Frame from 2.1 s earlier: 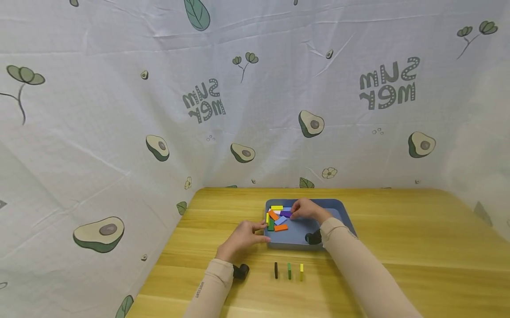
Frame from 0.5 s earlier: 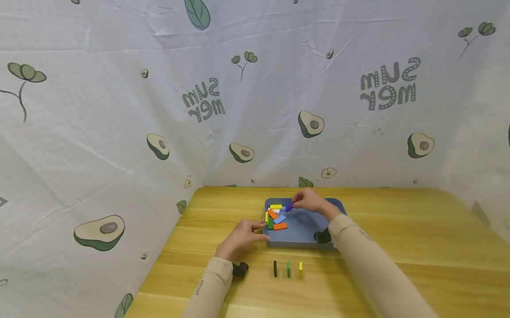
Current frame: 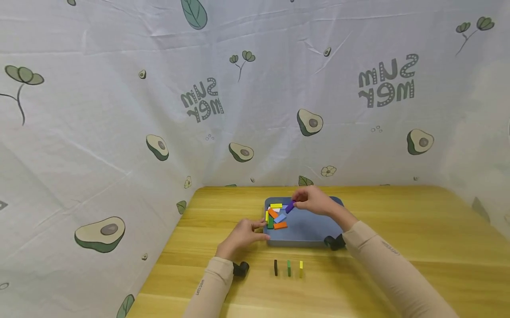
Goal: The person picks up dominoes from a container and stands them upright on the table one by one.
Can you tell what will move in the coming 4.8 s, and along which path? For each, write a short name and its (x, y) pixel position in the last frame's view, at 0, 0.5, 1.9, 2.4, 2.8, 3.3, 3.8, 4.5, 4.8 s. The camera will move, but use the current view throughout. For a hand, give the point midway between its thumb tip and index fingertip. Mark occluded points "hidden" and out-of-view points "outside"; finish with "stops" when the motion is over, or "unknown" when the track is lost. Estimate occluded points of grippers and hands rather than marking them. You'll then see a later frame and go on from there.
purple domino: (290, 208) (303, 229) (311, 266) stops
right hand: (303, 206) (313, 225) (319, 268) (321, 271) (320, 263) (312, 227) (296, 209) (295, 212) (294, 215)

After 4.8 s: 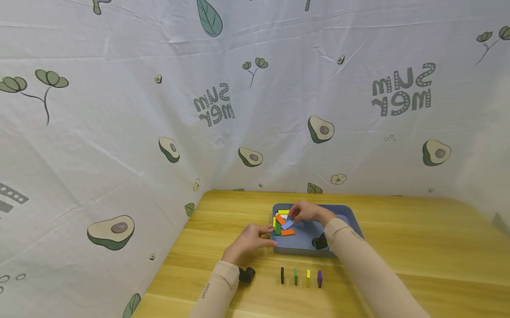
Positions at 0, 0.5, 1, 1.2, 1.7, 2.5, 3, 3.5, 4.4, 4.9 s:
light blue domino: (288, 224) (288, 225) (288, 225) (288, 223) (292, 216) (315, 236) (334, 272) (334, 281) stops
right hand: (302, 222) (301, 225) (302, 226) (303, 223) (305, 215) (325, 238) (344, 272) (344, 283) stops

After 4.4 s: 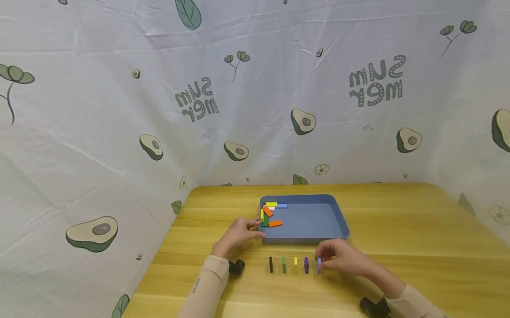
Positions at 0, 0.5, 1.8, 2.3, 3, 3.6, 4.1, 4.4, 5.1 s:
orange domino: (276, 223) (276, 223) (276, 223) (276, 223) (276, 223) (276, 223) (275, 223) (277, 221) (283, 212)
right hand: (328, 266) (326, 267) (289, 210) (287, 210) (288, 219) (289, 225) (290, 224) (291, 221) (295, 211)

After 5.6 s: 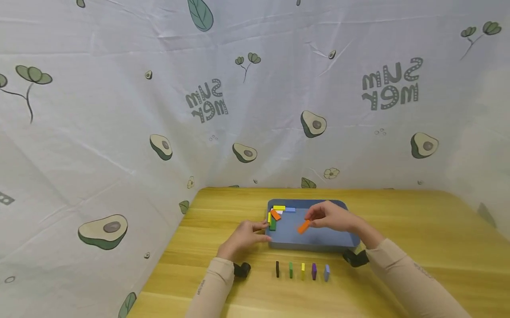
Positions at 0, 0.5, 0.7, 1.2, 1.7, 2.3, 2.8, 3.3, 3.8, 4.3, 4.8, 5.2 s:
orange domino: (304, 227) (336, 245) (340, 255) (341, 267) (341, 273) stops
right hand: (318, 225) (348, 244) (352, 254) (351, 267) (349, 275) (348, 277) (340, 238) (311, 207) (305, 205) (305, 210) stops

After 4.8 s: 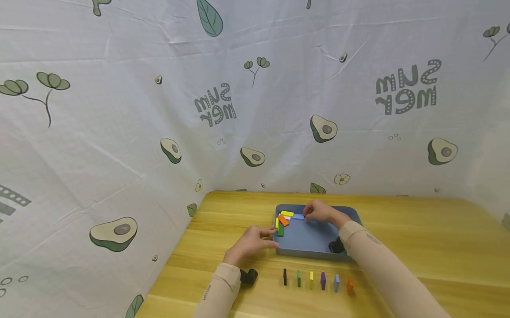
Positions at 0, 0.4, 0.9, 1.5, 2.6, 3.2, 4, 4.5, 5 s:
light blue domino: (299, 216) (298, 217) (298, 217) (298, 218) (307, 218) (313, 237) (288, 289) (283, 300) (284, 302)
right hand: (315, 220) (313, 221) (313, 223) (314, 222) (320, 218) (322, 236) (296, 289) (290, 302) (290, 305)

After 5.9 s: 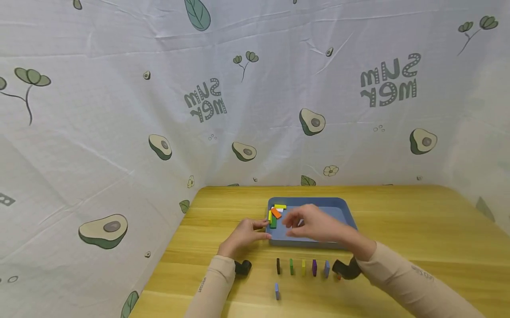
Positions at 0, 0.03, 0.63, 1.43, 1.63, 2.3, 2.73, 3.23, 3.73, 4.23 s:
right hand: (294, 233) (295, 228) (297, 202) (295, 206) (294, 207) (293, 209) (293, 211) (295, 210) (299, 209) (303, 209)

